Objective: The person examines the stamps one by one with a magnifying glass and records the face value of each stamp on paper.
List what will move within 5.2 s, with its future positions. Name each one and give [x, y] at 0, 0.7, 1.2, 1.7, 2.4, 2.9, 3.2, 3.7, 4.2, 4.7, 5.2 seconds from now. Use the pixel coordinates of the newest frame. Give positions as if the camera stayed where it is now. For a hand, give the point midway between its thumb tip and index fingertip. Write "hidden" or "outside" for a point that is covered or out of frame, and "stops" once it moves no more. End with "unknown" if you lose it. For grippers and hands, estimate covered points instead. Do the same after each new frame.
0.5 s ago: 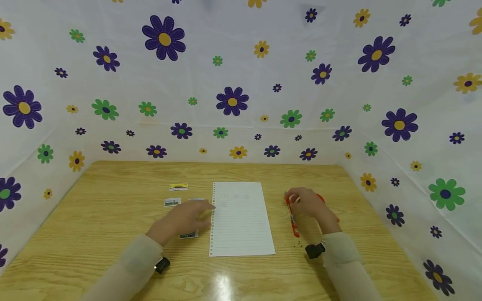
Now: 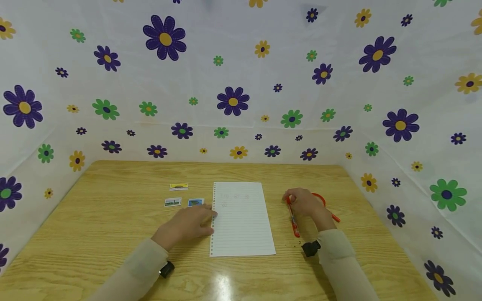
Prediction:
red pen: [292, 216] [288, 217] [280, 212] [279, 200] [269, 183] [262, 183] [259, 189] [255, 190] stops
right hand: [289, 201] [288, 204] [283, 203] [278, 195] [265, 191] [253, 192] [248, 195] [241, 196] stops

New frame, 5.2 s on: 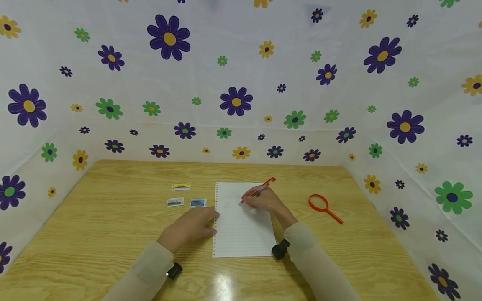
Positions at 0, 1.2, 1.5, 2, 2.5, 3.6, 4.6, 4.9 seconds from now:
red pen: [258, 191] [258, 190] [259, 190] [259, 191] [274, 195] [288, 207] [291, 218] [292, 219]
right hand: [245, 198] [247, 197] [247, 198] [246, 198] [263, 199] [282, 196] [288, 206] [288, 207]

